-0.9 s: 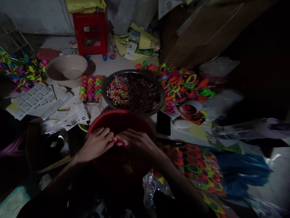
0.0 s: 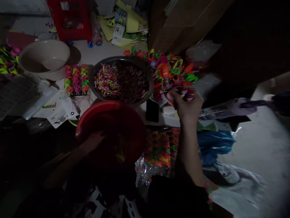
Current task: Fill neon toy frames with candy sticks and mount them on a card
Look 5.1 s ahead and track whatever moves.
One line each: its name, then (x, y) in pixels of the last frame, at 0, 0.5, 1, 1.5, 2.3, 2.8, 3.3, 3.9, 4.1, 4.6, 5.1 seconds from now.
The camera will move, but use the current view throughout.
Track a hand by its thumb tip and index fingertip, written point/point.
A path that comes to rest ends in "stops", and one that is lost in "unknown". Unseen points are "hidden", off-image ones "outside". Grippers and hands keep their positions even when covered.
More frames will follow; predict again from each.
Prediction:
pink toy frame: hidden (101, 128) (104, 128) (100, 132) (103, 134) (113, 132) hidden hidden hidden hidden hidden
orange toy frame: hidden hidden hidden hidden hidden hidden hidden (97, 130) (96, 126) (102, 130) (106, 131)
handful of candy sticks: (188, 96) (125, 127) (117, 126) (114, 129) (112, 134) (135, 117) (158, 101) (152, 113) (153, 115) (115, 132) (114, 132)
left hand: (101, 139)/(107, 138) (102, 132)/(103, 128) (109, 135)/(109, 123) (105, 132)/(105, 128) (105, 132)/(107, 131) (106, 136)/(111, 126) (116, 148)/(118, 142) (104, 134)/(102, 128) (104, 132)/(101, 122) (109, 133)/(110, 122) (109, 134)/(109, 128)
right hand: (173, 92)/(175, 92) (118, 129)/(115, 126) (111, 129)/(110, 125) (111, 132)/(110, 129) (111, 137)/(113, 138) (130, 131)/(128, 132) (151, 97)/(148, 99) (147, 109)/(148, 109) (148, 112)/(148, 112) (112, 136)/(110, 130) (113, 137)/(111, 129)

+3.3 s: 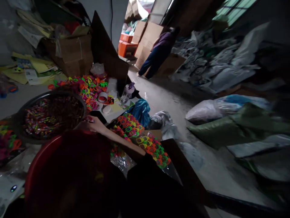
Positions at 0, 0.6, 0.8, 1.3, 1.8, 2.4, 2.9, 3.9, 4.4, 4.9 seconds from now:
orange toy frame: hidden (59, 184) (53, 183) (57, 183) (62, 180) (60, 182) (61, 180) hidden hidden hidden
handful of candy sticks: (90, 120) (95, 129) (98, 129) (74, 171) (69, 174) (69, 176) (71, 177) (94, 120) (94, 123) (94, 127)
left hand: (90, 182)/(89, 174) (69, 181)/(65, 176) (64, 181)/(57, 173) (67, 179)/(62, 166) (66, 180)/(64, 173) (64, 180)/(63, 177) (63, 181)/(65, 178) (84, 182)/(84, 172) unknown
right hand: (83, 121)/(84, 122) (89, 129)/(92, 127) (92, 130)/(94, 128) (72, 178)/(67, 174) (70, 179)/(66, 173) (70, 176)/(68, 176) (72, 176)/(75, 178) (87, 121)/(88, 124) unknown

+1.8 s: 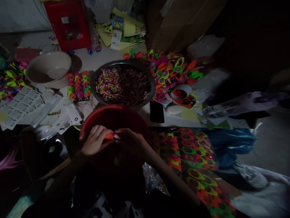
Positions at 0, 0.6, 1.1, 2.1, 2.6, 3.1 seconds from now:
handful of candy sticks: (117, 137) (117, 138) (116, 140) (161, 105) (158, 109) (156, 113)
left hand: (113, 139)/(112, 133) (112, 138)/(112, 135) (112, 138)/(113, 137) (119, 149)/(121, 142) unknown
right hand: (117, 141)/(115, 134) (118, 140)/(116, 138) (119, 140)/(119, 143) (153, 102)/(149, 105) unknown

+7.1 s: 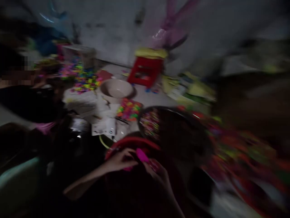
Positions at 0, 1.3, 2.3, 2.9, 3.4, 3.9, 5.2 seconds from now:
pink toy frame: (142, 156) (156, 151) (158, 158) (158, 158) hidden hidden hidden
pink toy frame: (128, 168) hidden hidden hidden hidden (130, 149) (154, 163)
handful of candy sticks: (154, 165) (173, 161) (166, 164) (164, 165) (218, 178) outside (166, 173)
left hand: (138, 163)/(139, 156) (154, 154)/(159, 152) (158, 161)/(158, 157) (157, 160)/(157, 158) (140, 164)/(141, 167) (137, 152)/(132, 147) (157, 165)/(157, 162)
right hand: (136, 150)/(136, 149) (165, 160)/(166, 158) (172, 171)/(166, 165) (165, 175)/(161, 167) (152, 179)/(150, 179) (277, 189)/(284, 184) (168, 180)/(163, 165)

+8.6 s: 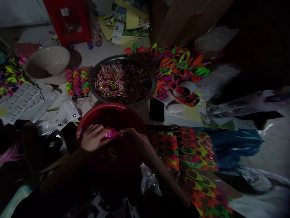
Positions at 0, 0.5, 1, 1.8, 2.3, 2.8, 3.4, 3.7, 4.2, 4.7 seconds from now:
pink toy frame: hidden hidden hidden (98, 128) (98, 129) (97, 134) (105, 133) (119, 123) (145, 106) hidden
handful of candy sticks: (121, 134) (117, 134) (114, 133) (109, 132) (112, 129) (110, 134) (131, 124) (142, 119) (161, 110) hidden
left hand: (112, 136)/(111, 131) (111, 134)/(109, 132) (109, 135)/(109, 130) (99, 123)/(103, 116) (104, 134)/(101, 127) (101, 134)/(102, 131) (104, 135)/(108, 134) (112, 140)/(115, 139) (103, 144)/(103, 134) (102, 147)/(105, 143)
right hand: (122, 137)/(119, 134) (119, 137)/(111, 130) (122, 137)/(117, 136) (106, 136)/(105, 134) (106, 132)/(105, 127) (107, 136)/(105, 134) (113, 140)/(111, 141) (122, 142)/(120, 144) (156, 112)/(152, 116) (139, 121)/(135, 117)

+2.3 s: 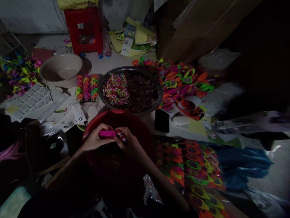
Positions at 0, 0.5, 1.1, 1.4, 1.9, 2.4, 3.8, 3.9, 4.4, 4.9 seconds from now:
pink toy frame: (107, 134) (106, 139) (113, 138) (128, 130) (154, 115) hidden hidden hidden hidden hidden
handful of candy sticks: (121, 135) (119, 139) (141, 132) (152, 128) (170, 121) hidden (116, 140) stops
left hand: (114, 139)/(110, 132) (110, 138)/(111, 136) (112, 140)/(116, 139) (119, 146)/(121, 145) (108, 149)/(109, 139) (106, 153)/(109, 148) (108, 137)/(108, 134) (107, 137)/(107, 134) (109, 139)/(105, 136) (110, 139)/(106, 135)
right hand: (115, 137)/(114, 132) (116, 141)/(114, 140) (120, 146)/(118, 146) (128, 149)/(126, 151) (166, 122)/(161, 126) (148, 129)/(144, 125) (115, 144)/(109, 139) (114, 146)/(107, 142) (113, 145)/(106, 142) (113, 143)/(110, 141)

